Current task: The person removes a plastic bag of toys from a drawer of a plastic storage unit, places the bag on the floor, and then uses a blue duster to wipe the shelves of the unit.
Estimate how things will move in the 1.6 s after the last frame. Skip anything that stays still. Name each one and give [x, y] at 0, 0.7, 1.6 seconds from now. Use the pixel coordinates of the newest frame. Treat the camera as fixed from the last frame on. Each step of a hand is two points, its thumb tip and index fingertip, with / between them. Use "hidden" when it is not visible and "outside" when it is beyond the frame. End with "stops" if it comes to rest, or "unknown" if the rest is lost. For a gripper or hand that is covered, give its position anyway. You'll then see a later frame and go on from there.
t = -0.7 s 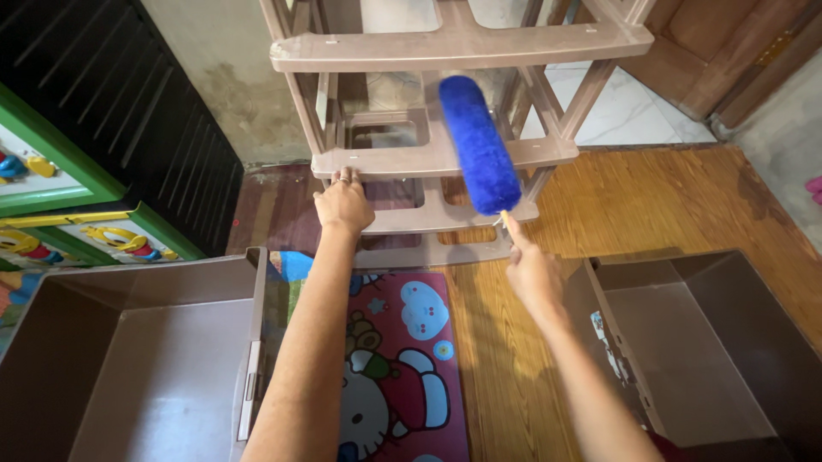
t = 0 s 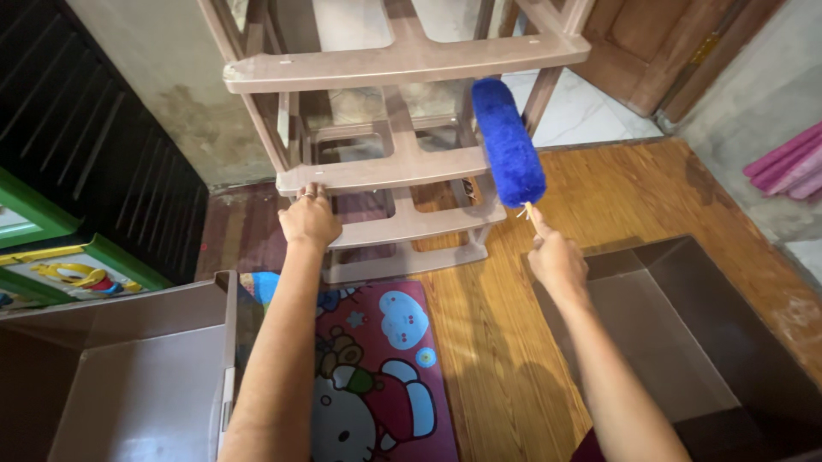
left hand: [328, 218]/[318, 185] [397, 211]/[404, 177] [401, 216]/[401, 175]
right hand: [538, 243]/[534, 209] [543, 242]/[540, 211] [520, 243]/[517, 215]

